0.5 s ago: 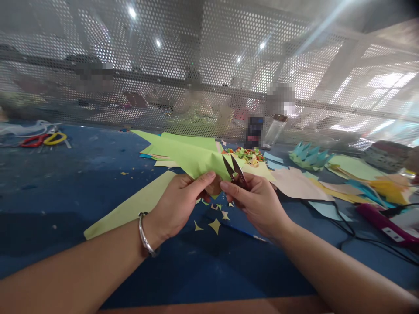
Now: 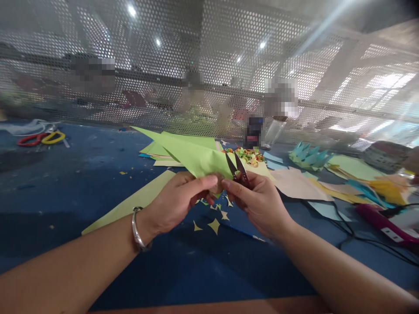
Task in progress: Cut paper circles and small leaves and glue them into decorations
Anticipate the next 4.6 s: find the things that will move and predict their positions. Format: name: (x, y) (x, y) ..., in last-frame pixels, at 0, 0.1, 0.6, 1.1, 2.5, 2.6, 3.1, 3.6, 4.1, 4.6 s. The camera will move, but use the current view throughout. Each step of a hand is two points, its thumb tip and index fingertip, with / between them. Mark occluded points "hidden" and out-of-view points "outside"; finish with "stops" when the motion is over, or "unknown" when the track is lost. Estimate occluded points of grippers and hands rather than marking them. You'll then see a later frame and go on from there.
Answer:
light green paper sheet: (191, 157) (193, 157) (195, 154) (196, 154) (184, 153) (186, 154) (185, 153) (186, 149) (195, 149) (200, 145)
round brown cardboard template: (215, 184) (216, 183) (219, 182) (218, 182) (207, 170) (210, 172) (211, 173) (208, 174) stops
dark thread snips: (240, 173) (241, 172) (242, 171) (243, 171) (223, 172) (223, 173) (224, 173) (223, 176) (220, 176) (219, 176)
left hand: (218, 179)/(221, 195) (219, 186)/(222, 194) (220, 181)/(224, 190) (217, 182)/(222, 192) (212, 171)/(213, 175) (214, 173)/(216, 174) (214, 173)/(214, 181) (212, 172)/(212, 184) (212, 173)/(214, 180) (210, 174)/(203, 188)
right hand: (223, 181)/(230, 193) (224, 180)/(231, 193) (226, 178)/(233, 193) (227, 178)/(234, 192) (225, 171)/(227, 192) (226, 171)/(228, 192) (227, 171)/(231, 195) (224, 172)/(231, 195) stops

